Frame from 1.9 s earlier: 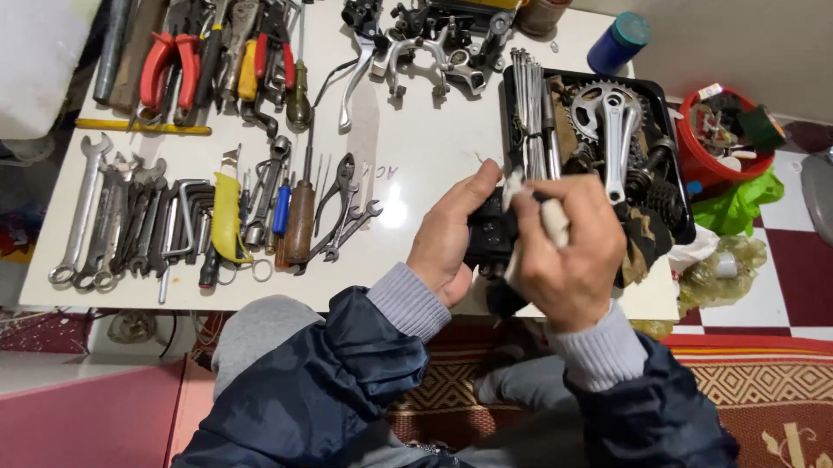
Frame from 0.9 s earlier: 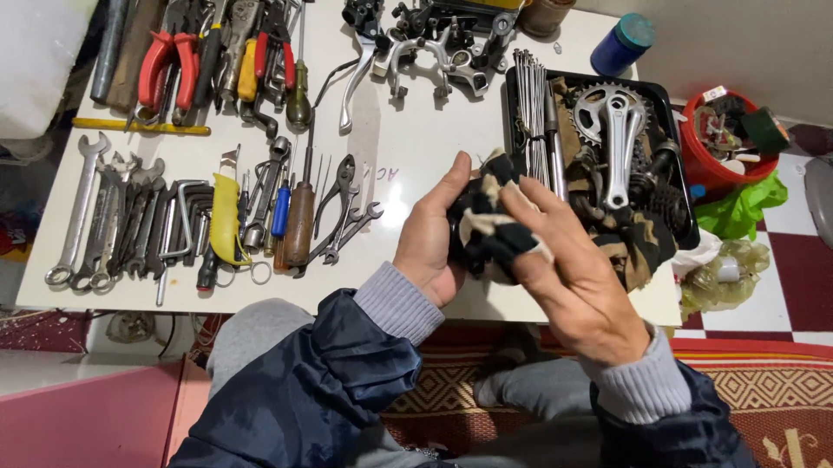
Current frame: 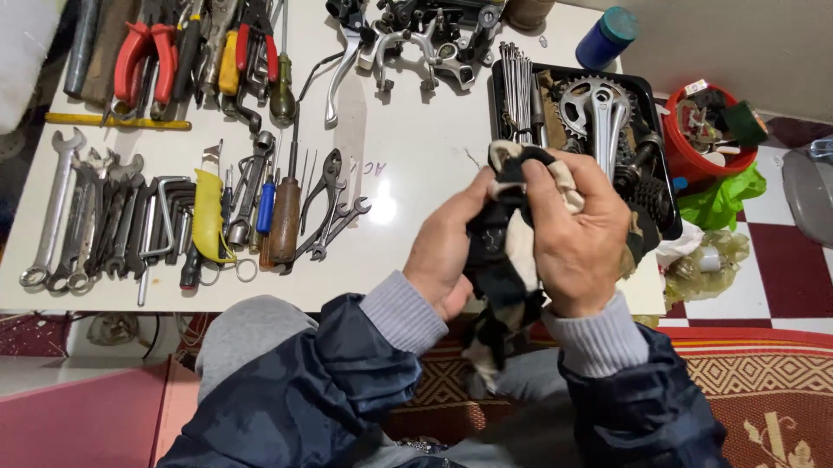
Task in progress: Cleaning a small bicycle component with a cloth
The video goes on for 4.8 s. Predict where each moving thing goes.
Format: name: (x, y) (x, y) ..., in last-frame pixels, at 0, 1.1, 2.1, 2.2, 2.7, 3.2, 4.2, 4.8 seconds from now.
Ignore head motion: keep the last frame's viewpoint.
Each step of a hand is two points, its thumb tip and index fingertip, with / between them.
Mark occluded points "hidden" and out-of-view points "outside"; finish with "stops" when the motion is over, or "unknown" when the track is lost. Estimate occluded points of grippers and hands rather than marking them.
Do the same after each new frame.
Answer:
small black plastic box component: (487, 234) (475, 235) (462, 199) (458, 206) (465, 193) (464, 191) (467, 214) (457, 201)
black and cream patterned cloth: (521, 234) (513, 231) (511, 246) (502, 240) (501, 226) (495, 220) (493, 227) (495, 261)
left hand: (486, 174)/(511, 186) (479, 163)/(489, 179) (444, 136)/(472, 156) (451, 143)/(475, 169) (440, 149)/(444, 159) (447, 153)/(440, 158) (454, 160)/(464, 154) (428, 140)/(455, 143)
right hand: (525, 165)/(531, 152) (522, 210)/(524, 210) (516, 227)/(522, 202) (511, 210)/(513, 190) (487, 219)/(501, 191) (476, 209)/(496, 194) (484, 208)/(490, 202) (486, 241)/(499, 224)

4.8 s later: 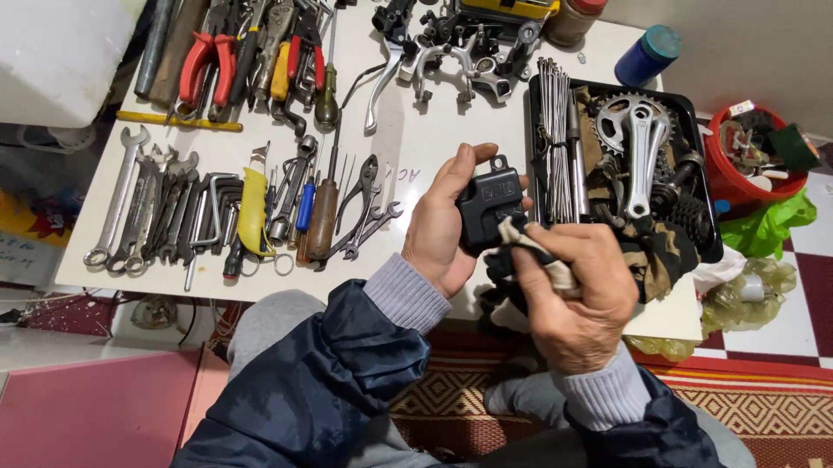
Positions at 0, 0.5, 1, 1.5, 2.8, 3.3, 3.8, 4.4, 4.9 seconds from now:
small black plastic box component: (491, 208) (495, 204) (495, 206) (504, 219) (502, 238) (521, 247) stops
black and cream patterned cloth: (527, 266) (524, 256) (537, 249) (530, 251) (544, 236) (553, 247) (550, 258) (544, 260) (553, 256)
left hand: (466, 147)/(492, 152) (468, 151)/(492, 151) (466, 149)/(500, 143) (503, 172)/(516, 139) (496, 163)/(555, 173) (517, 180)/(558, 193) (506, 178)/(546, 192) (515, 181)/(540, 187) (517, 186)/(548, 193)
right hand: (519, 247)/(534, 231) (511, 229)/(515, 217) (554, 222)/(564, 207) (517, 221)/(526, 207) (560, 214)/(574, 194) (545, 226)/(551, 208) (567, 208)/(580, 200) (542, 213)/(557, 200) (565, 204)/(579, 195)

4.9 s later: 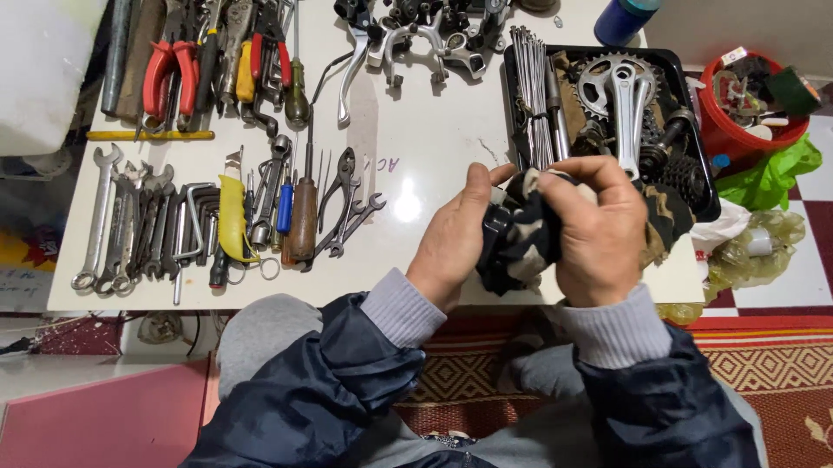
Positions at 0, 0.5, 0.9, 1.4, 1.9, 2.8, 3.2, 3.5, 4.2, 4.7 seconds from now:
small black plastic box component: (495, 229) (501, 235) (486, 229) (494, 241) (497, 266) (495, 248) (494, 258) (502, 256) (490, 235) (486, 233)
black and cream patterned cloth: (528, 231) (522, 241) (538, 234) (557, 226) (553, 255) (564, 228) (554, 241) (551, 239) (565, 214) (515, 241)
left hand: (479, 163)/(519, 167) (490, 167)/(510, 161) (468, 157)/(501, 171) (473, 157)/(517, 209) (509, 188)/(496, 250) (491, 167)/(522, 224) (480, 176)/(499, 222) (502, 174)/(513, 237) (473, 157)/(531, 192) (475, 163)/(511, 166)
right hand: (536, 176)/(550, 166) (505, 204)/(516, 183) (553, 171)/(564, 159) (550, 181)/(558, 165) (524, 233)/(518, 223) (575, 182)/(592, 163) (522, 213)/(538, 186) (536, 190)/(541, 179) (623, 166)/(629, 159) (506, 240)/(504, 211)

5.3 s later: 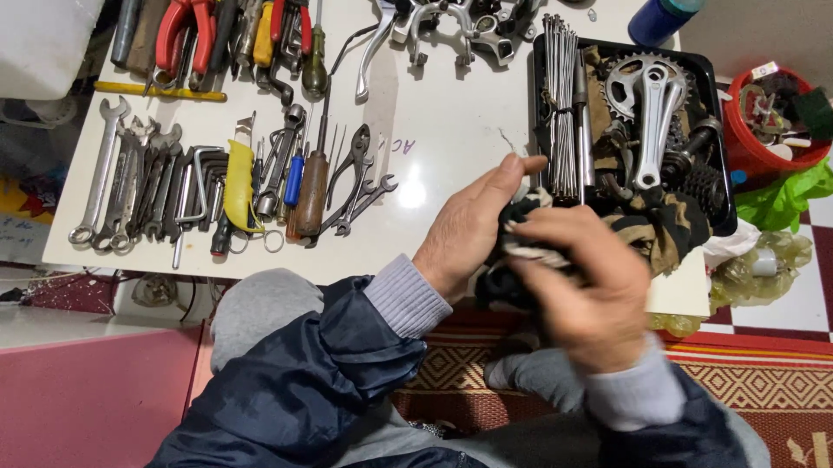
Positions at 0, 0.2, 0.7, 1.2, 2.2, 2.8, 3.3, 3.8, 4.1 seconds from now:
small black plastic box component: (505, 224) (498, 204) (504, 200) (501, 214) (494, 193) (501, 193) (533, 195) (545, 198) (543, 187)
black and cream patterned cloth: (526, 250) (541, 245) (514, 249) (518, 244) (514, 230) (528, 250) (557, 247) (566, 244) (576, 241)
left hand: (510, 158)/(546, 165) (484, 129)/(530, 142) (490, 157)/(524, 153) (508, 163)/(536, 166) (500, 151)/(513, 158) (496, 140)/(550, 152) (515, 148)/(545, 158) (550, 187)/(531, 157) (532, 172)/(512, 146)
right hand: (514, 256)/(517, 230) (584, 214)/(603, 184) (498, 236)/(506, 206) (506, 223)/(526, 201) (520, 202)/(546, 170) (521, 236)/(547, 197) (573, 207)/(585, 192) (609, 179)/(614, 177) (639, 175)/(627, 168)

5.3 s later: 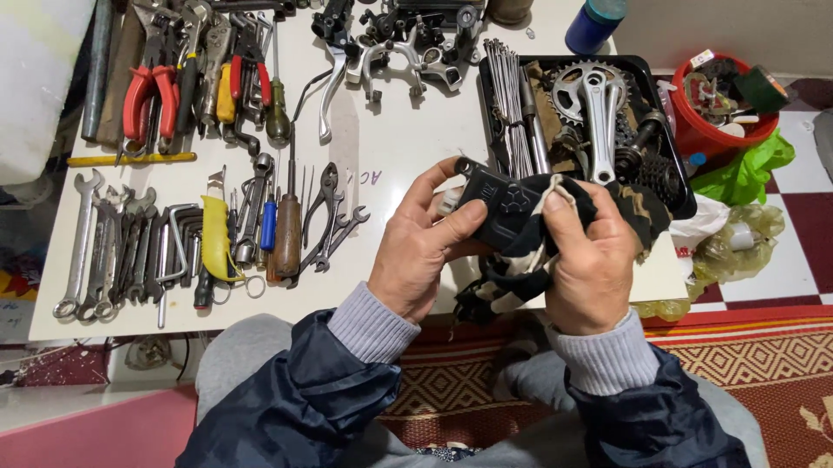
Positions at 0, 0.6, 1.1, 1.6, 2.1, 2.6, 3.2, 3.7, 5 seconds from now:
small black plastic box component: (496, 207) (492, 211) (486, 203) (479, 211) (484, 206) (467, 195) (496, 216) (476, 239) (484, 253)
black and cream patterned cloth: (531, 250) (523, 263) (523, 255) (512, 262) (511, 275) (513, 234) (549, 236) (523, 224) (512, 217)
left hand: (480, 203)/(461, 164) (487, 214)/(469, 153) (482, 202)/(472, 155) (472, 201)/(458, 161) (470, 195)/(454, 166) (470, 197)/(455, 168) (513, 241)/(487, 189) (505, 252)/(487, 218) (515, 266)/(509, 234)
right hand: (550, 198)/(554, 187) (525, 231)/(529, 206) (541, 191)/(551, 182) (513, 227)/(520, 206) (511, 233)/(524, 189) (561, 219)/(578, 164) (593, 166)/(585, 150) (518, 192)/(521, 175) (505, 178)/(494, 187)

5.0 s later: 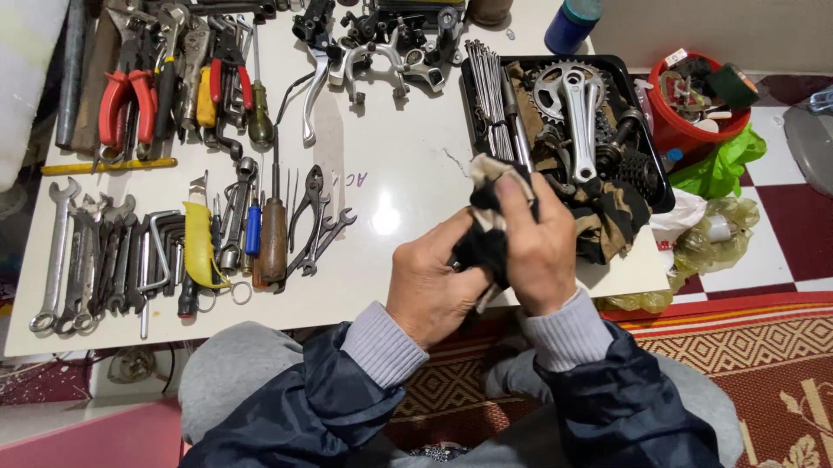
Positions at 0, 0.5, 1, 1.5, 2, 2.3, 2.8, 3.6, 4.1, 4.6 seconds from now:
small black plastic box component: (469, 247) (459, 240) (454, 240) (480, 225) (476, 234) (462, 228) (451, 238) (449, 232) (458, 218) (448, 210)
black and cream patterned cloth: (495, 211) (480, 213) (473, 217) (529, 199) (539, 209) (499, 207) (473, 225) (478, 224) (493, 254) (488, 261)
left hand: (499, 259)/(492, 228) (473, 269)/(476, 241) (477, 257)/(479, 234) (510, 252)/(481, 200) (492, 264)/(477, 231) (478, 252)/(466, 205) (465, 252)/(461, 208) (477, 243)/(461, 204) (488, 241)/(468, 212) (467, 213)/(453, 204)
right hand: (486, 172)/(476, 182) (484, 198)/(477, 173) (473, 213)/(468, 183) (525, 165)/(519, 174) (543, 162)/(553, 167) (492, 201)/(492, 188) (469, 221)/(471, 212) (470, 214)/(475, 205) (513, 193)/(513, 182) (497, 217)/(500, 211)

